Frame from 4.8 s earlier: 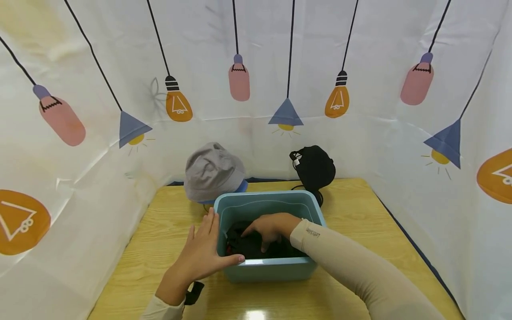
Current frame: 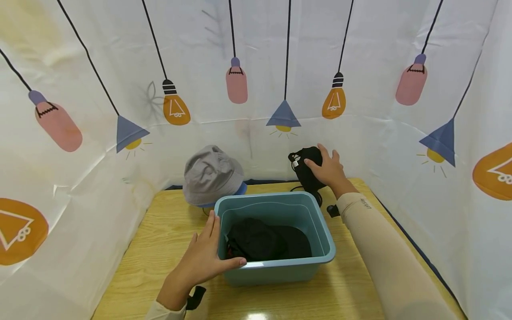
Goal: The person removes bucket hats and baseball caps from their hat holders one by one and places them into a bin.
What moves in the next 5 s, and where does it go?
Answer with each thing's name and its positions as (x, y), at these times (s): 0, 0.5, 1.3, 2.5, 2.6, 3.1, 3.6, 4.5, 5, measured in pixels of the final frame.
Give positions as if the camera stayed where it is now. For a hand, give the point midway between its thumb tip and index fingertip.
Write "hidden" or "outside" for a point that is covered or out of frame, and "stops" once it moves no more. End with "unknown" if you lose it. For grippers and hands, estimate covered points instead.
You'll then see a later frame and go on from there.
black baseball cap with white logo: (308, 168) (307, 168) (310, 168) (315, 165) (315, 164) (316, 158) (312, 157) (307, 159) (300, 168)
right hand: (315, 150) (317, 153) (320, 159) (326, 145) (325, 144) (324, 137) (321, 131) (317, 126) (307, 132)

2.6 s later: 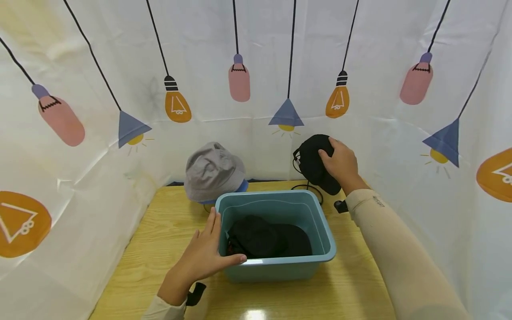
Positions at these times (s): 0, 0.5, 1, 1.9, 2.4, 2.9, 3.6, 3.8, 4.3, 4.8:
black baseball cap with white logo: (317, 163) (318, 156) (314, 155) (310, 156) (302, 164) (294, 173) (279, 193) (277, 202) (269, 220) (263, 234)
right hand: (328, 143) (327, 136) (324, 130) (320, 125) (309, 130) (296, 138) (275, 163) (270, 171) (259, 189) (257, 205)

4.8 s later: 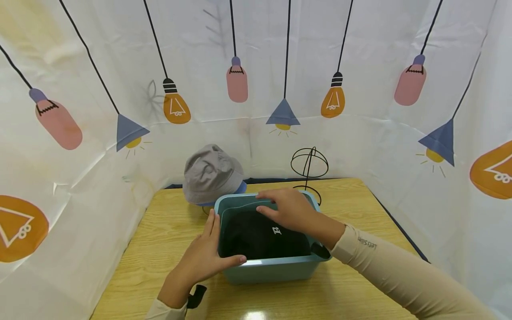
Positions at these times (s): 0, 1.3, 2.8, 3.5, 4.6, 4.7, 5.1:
black baseball cap with white logo: (262, 235) (259, 244) (257, 246) (259, 247) (261, 246) (262, 246) (266, 237)
right hand: (256, 206) (249, 250) (246, 259) (238, 253) (239, 256) (240, 253) (250, 229)

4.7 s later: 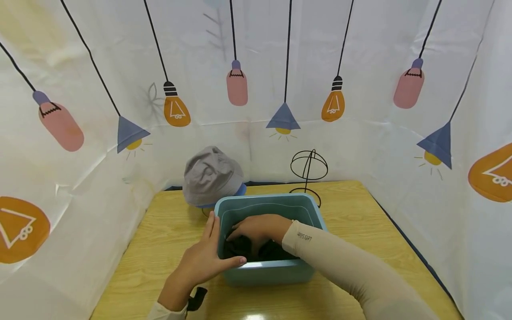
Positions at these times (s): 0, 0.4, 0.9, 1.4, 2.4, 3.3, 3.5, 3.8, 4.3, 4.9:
left hand: (230, 237) (230, 237) (230, 236) (231, 236) (229, 235) (229, 234) (228, 230) (227, 220) (220, 197) (214, 172)
right hand: (239, 255) (249, 231) (270, 217) (300, 214) (303, 220) stops

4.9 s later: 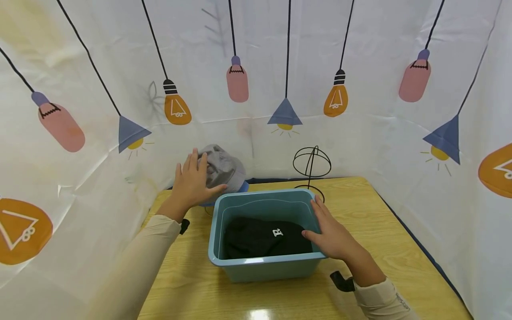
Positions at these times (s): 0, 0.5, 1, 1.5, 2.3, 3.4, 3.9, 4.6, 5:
gray bucket hat: (218, 172) (218, 172) (218, 172) (219, 174) (219, 174) (218, 156) (218, 149) (222, 149) (234, 153)
left hand: (215, 171) (216, 162) (215, 156) (219, 158) (218, 161) (210, 139) (209, 133) (214, 133) (225, 137)

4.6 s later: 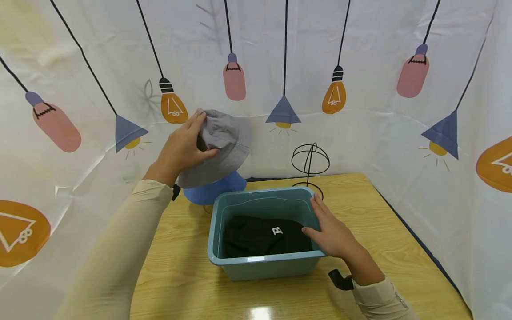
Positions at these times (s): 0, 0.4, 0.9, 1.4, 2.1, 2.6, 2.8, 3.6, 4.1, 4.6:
gray bucket hat: (218, 147) (229, 150) (242, 158) (253, 175) (264, 201) (268, 212) (271, 216) (274, 223) (275, 227) (275, 230)
left hand: (211, 132) (222, 135) (235, 145) (249, 161) (264, 187) (271, 198) (275, 202) (281, 211) (281, 215) (283, 222)

